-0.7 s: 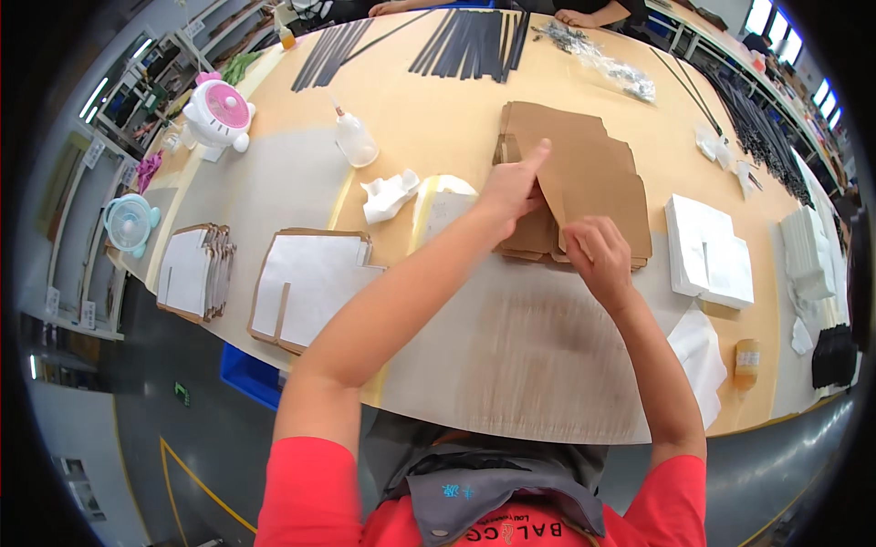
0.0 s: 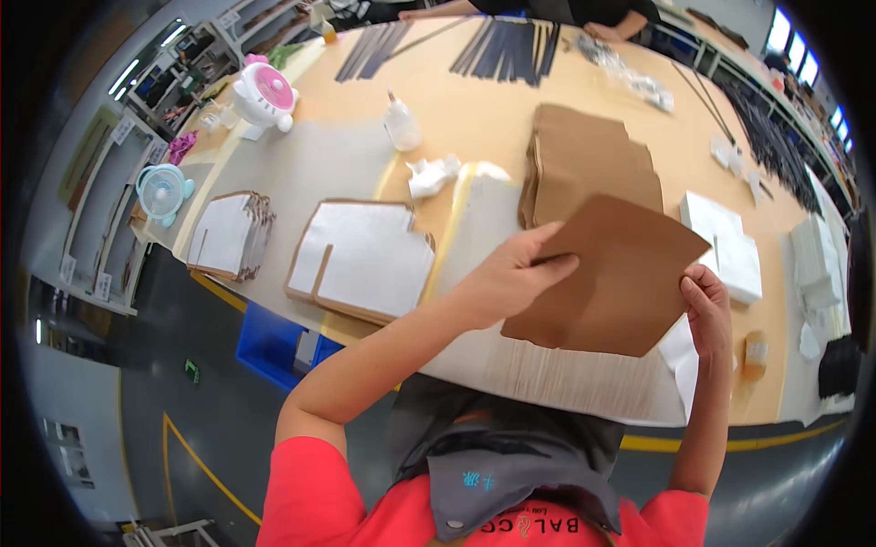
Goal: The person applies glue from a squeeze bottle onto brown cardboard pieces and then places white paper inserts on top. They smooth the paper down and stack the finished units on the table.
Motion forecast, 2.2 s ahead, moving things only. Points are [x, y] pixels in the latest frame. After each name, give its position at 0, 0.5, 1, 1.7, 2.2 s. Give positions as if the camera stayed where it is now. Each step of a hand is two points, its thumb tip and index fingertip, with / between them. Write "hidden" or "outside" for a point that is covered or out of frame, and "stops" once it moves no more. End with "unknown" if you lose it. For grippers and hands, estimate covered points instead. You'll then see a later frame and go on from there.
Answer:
brown cardboard piece: [609, 278] [583, 331] [579, 341] stops
left hand: [577, 259]/[593, 232] [524, 334]/[529, 296] [520, 358]/[520, 339] [599, 374]/[617, 336] [535, 357]/[548, 320]
right hand: [687, 281]/[679, 273] [642, 326]/[645, 317] [637, 330]/[644, 316] [741, 348]/[755, 347] [777, 366]/[766, 341]

